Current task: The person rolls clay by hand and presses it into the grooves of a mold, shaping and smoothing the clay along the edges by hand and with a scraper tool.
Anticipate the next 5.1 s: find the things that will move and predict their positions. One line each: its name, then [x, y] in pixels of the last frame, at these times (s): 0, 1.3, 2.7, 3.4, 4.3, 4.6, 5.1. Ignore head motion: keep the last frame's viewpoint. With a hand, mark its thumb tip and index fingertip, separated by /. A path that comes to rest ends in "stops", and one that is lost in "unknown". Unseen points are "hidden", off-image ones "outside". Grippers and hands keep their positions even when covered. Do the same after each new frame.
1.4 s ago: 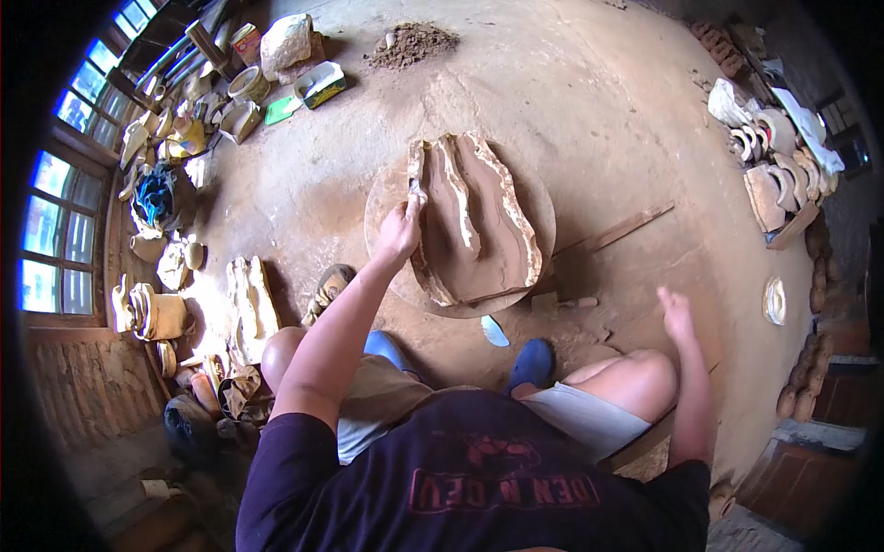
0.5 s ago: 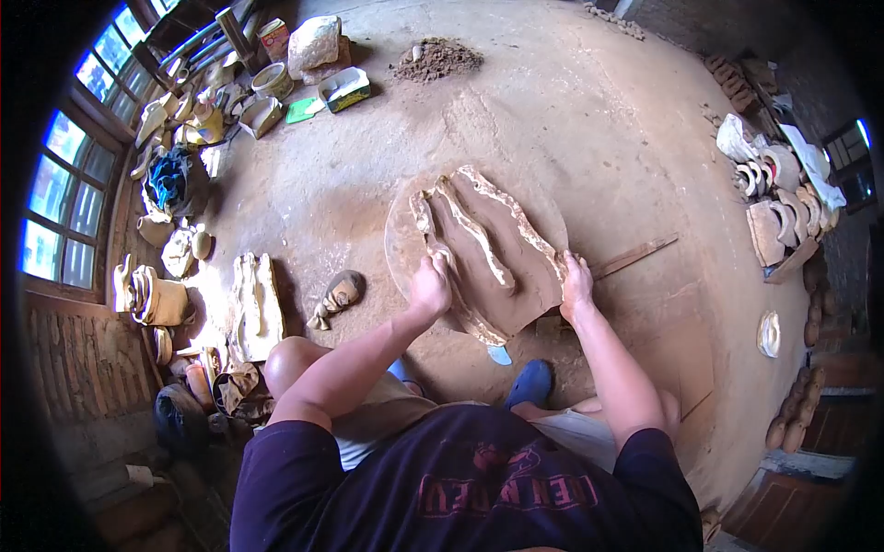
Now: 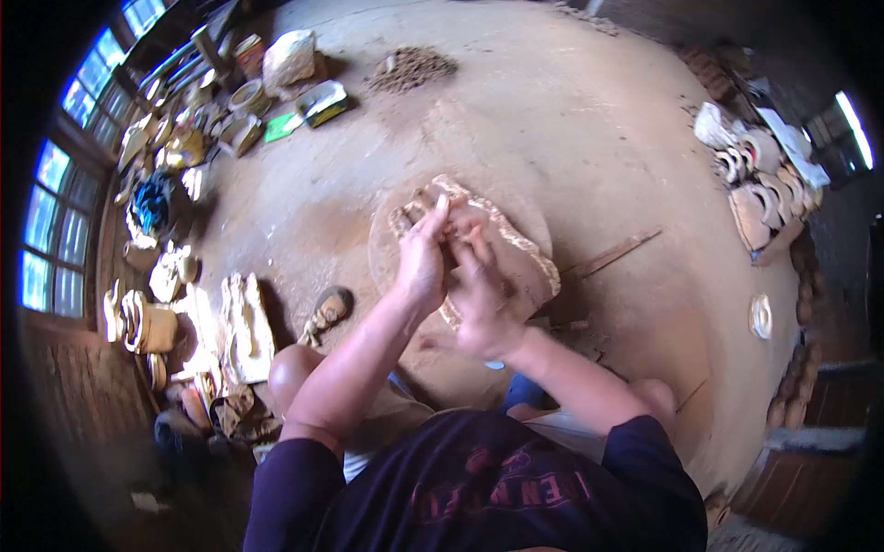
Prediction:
hand-rolled piece of brown clay: [450, 248] [487, 256] hidden [405, 172] [404, 191] stops
left hand: [426, 195]/[458, 201] [498, 212]/[488, 164] [454, 170]/[446, 145] [416, 163]/[425, 173] [415, 187]/[410, 196] [421, 194]/[410, 201] [418, 195]/[408, 204]
right hand: [425, 318]/[442, 257] [536, 248]/[503, 201] [482, 168]/[451, 163] [441, 190]/[452, 184] [421, 196]/[428, 199] [424, 202]/[433, 209] [430, 213]/[439, 216]

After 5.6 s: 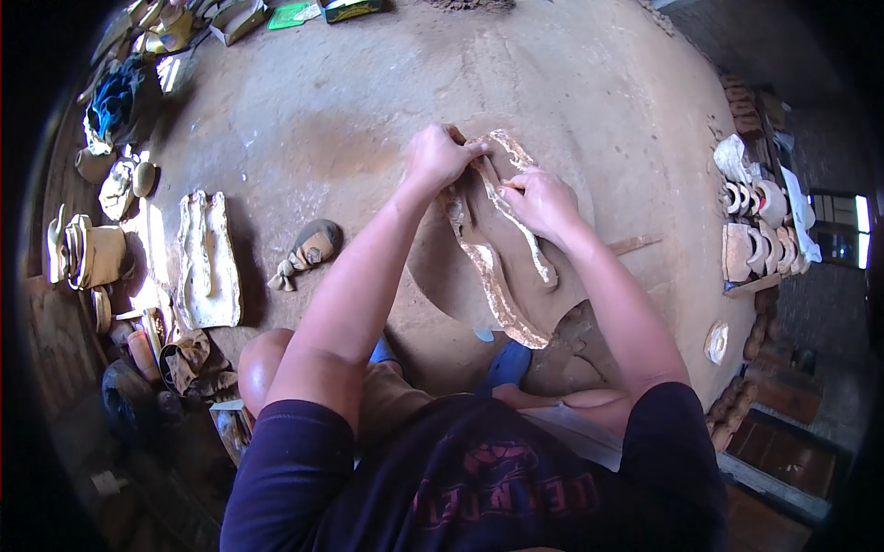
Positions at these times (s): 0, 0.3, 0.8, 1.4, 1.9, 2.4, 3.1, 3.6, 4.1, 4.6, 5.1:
round turntable: [499, 232] [499, 232] [506, 231] [509, 237] [518, 237] [518, 239] [513, 231] [506, 229] [511, 232] [519, 248] [519, 248]
hand-rolled piece of brown clay: [454, 135] [457, 135] [456, 135] [454, 134] [460, 131] [459, 129] [467, 126] [464, 125] [462, 121] [600, 248] [570, 339]
left hand: [485, 147]/[460, 150] [486, 149]/[460, 150] [489, 148]/[461, 151] [487, 150]/[459, 152] [494, 147]/[467, 150] [493, 147]/[463, 149] [499, 145]/[474, 146] [498, 145]/[470, 145] [473, 125]/[466, 130] [626, 247]/[608, 264] [583, 331]/[565, 339]
right hand: [504, 190]/[508, 187] [511, 200]/[516, 199] [523, 207]/[527, 204] [532, 224]/[531, 219] [548, 240]/[539, 227] [556, 265]/[542, 244] [540, 175]/[537, 178] [524, 194]/[520, 192] [546, 259]/[545, 258] [622, 284]/[643, 252] [579, 351]/[582, 328]

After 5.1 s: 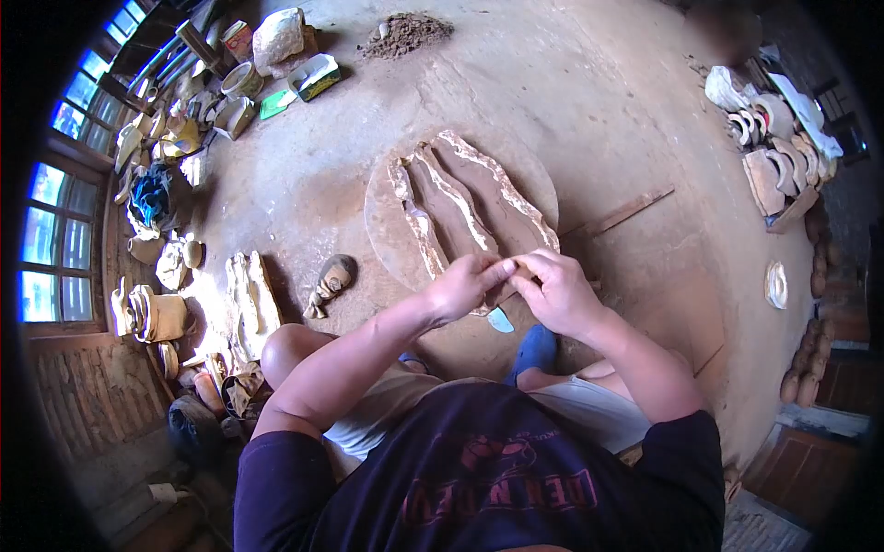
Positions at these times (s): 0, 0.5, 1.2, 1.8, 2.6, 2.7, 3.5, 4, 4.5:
clay-lined plaster mold: [472, 221] [466, 222] [462, 220] [473, 220] [480, 208] [480, 209] [470, 200] [459, 199] [459, 202]
round turntable: [461, 221] [455, 218] [456, 218] [460, 213] [459, 209] [458, 210] [446, 211] [438, 207] [439, 204]
hand-rolled piece of brown clay: [506, 276] [406, 215] [404, 207] [411, 221] [381, 196] stops
left hand: [514, 264]/[512, 281] [417, 217]/[406, 211] [412, 210]/[403, 204] [423, 220]/[408, 214] [385, 195]/[384, 194] stops
right hand: [514, 283]/[512, 261] [488, 199]/[487, 193] [503, 237]/[487, 222] [504, 282]/[512, 246] [516, 233]/[523, 201] [513, 233]/[515, 199] [432, 218]/[435, 195] [393, 211]/[403, 207] [387, 197]/[390, 188]

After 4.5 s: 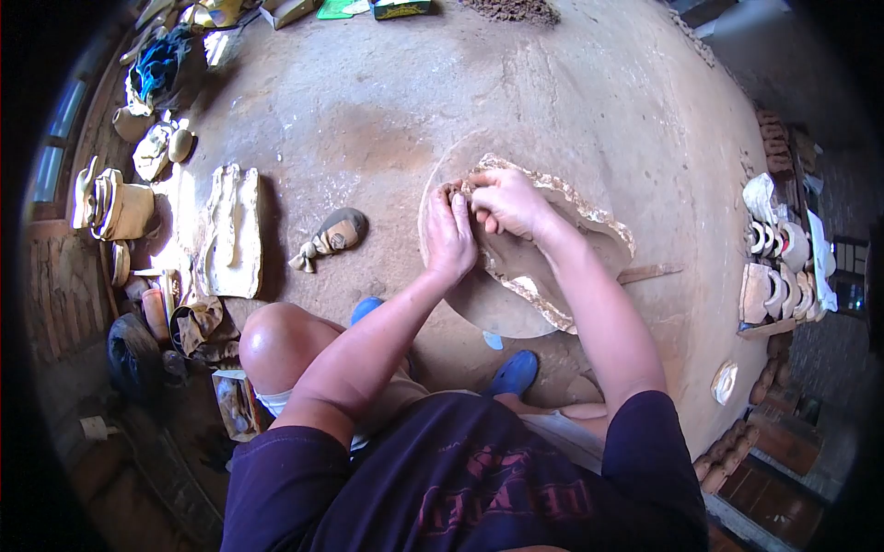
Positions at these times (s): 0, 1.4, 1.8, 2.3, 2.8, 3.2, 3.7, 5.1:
clay-lined plaster mold: [546, 241] [545, 258] [537, 258] [534, 255] [531, 250] stops
round turntable: [522, 232] [529, 239] [533, 247] [532, 240] [529, 236] stops
hand-rolled piece of brown clay: [450, 190] [482, 170] [473, 170] [477, 214] [474, 203] [482, 184] [482, 187] [481, 195]
light blue scraper: [493, 339] [493, 339] [493, 339] [493, 339] [558, 282] [629, 210] [584, 156] [567, 236]
left hand: [459, 195]/[454, 184] [488, 177]/[483, 160] [483, 175]/[473, 159] [496, 213]/[481, 217] [493, 205]/[477, 203] [499, 190]/[484, 182] [495, 192]/[482, 188] [494, 195]/[480, 192]
right hand: [474, 200]/[470, 183] [648, 236]/[644, 230] [491, 318]/[494, 317] [512, 315]/[510, 316] [528, 297]/[527, 300] [624, 206]/[630, 184] [586, 160]/[583, 149] [565, 236]/[557, 224]

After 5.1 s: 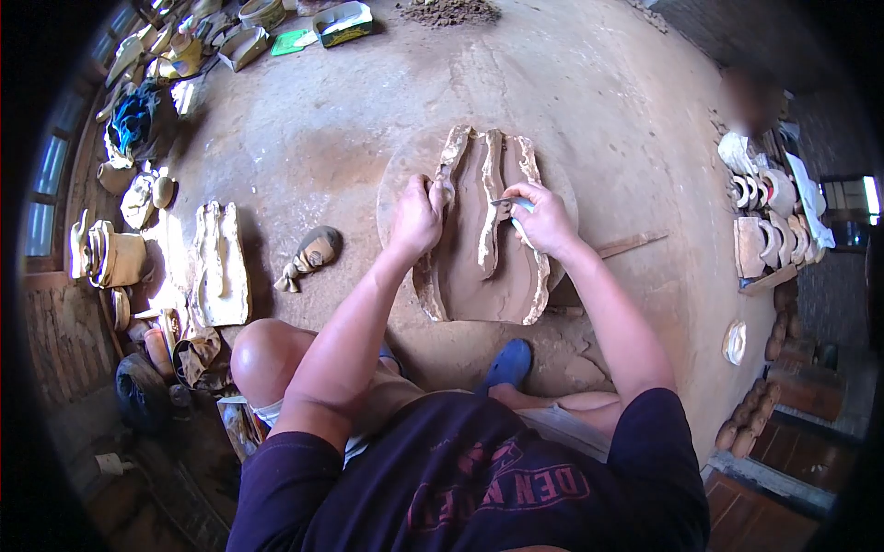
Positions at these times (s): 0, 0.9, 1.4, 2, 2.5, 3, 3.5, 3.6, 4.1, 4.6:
hand-rolled piece of brown clay: [428, 185] [431, 195] [438, 195] [487, 267] [424, 205] [425, 205] [526, 294] [529, 310] [534, 322] [524, 312]
light blue scraper: [514, 206] [513, 218] [510, 277] [575, 271] hidden hidden hidden hidden hidden hidden
left hand: [439, 182]/[428, 183] [450, 188]/[448, 196] [455, 195]/[443, 199] [502, 265]/[496, 269] [440, 207]/[422, 202] [439, 206]/[424, 202] [531, 289]/[537, 301] [535, 309]/[527, 321] [537, 309]/[532, 331] [533, 299]/[525, 312]
right hand: [516, 208]/[506, 199] [517, 222]/[510, 210] [529, 275]/[515, 269] [578, 276]/[578, 269] [507, 184]/[501, 186] [515, 237]/[510, 234] [527, 313]/[537, 277] [530, 327]/[535, 304] [536, 335]/[547, 314] [527, 320]/[530, 298]

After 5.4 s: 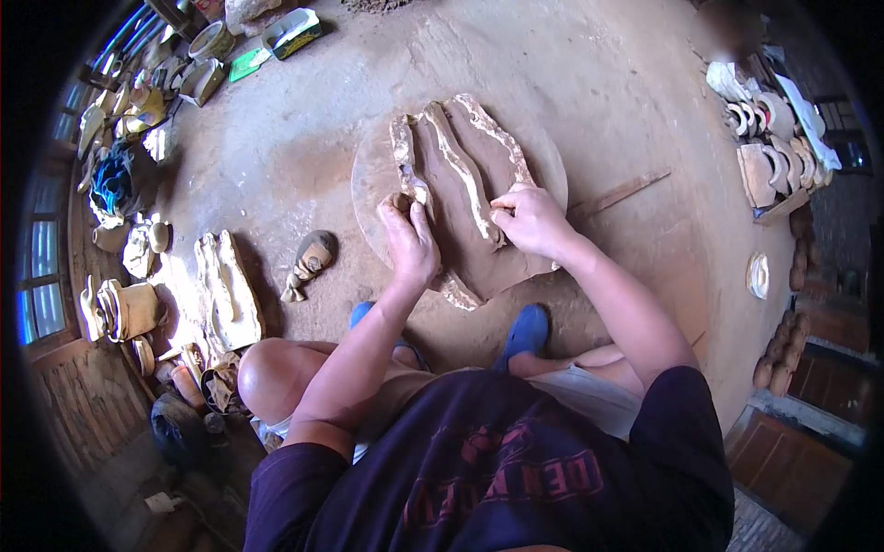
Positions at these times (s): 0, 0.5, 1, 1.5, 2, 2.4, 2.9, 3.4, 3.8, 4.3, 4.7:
clay-lined plaster mold: [470, 200] [474, 199] [481, 197] [483, 189] [476, 176] [475, 174] [489, 178] [483, 194] stops
hand-rolled piece of brown clay: [402, 204] [406, 211] [423, 229] [463, 246] [518, 260] [418, 149] [413, 161] [410, 183] stops
left hand: [415, 206]/[402, 196] [420, 213]/[396, 203] [440, 224]/[409, 215] [480, 234]/[480, 231] [534, 236]/[525, 261] [429, 153]/[424, 147] [424, 163]/[417, 162] [420, 184]/[416, 178] stops
right hand: [496, 214]/[497, 206] [510, 223]/[511, 219] [532, 213]/[525, 216] [548, 195]/[545, 190] [555, 170]/[555, 151] [568, 165]/[573, 152] [574, 165]/[562, 168] [515, 130]/[508, 125] [512, 161]/[511, 154] [500, 140]/[500, 135] [488, 156]/[475, 138]

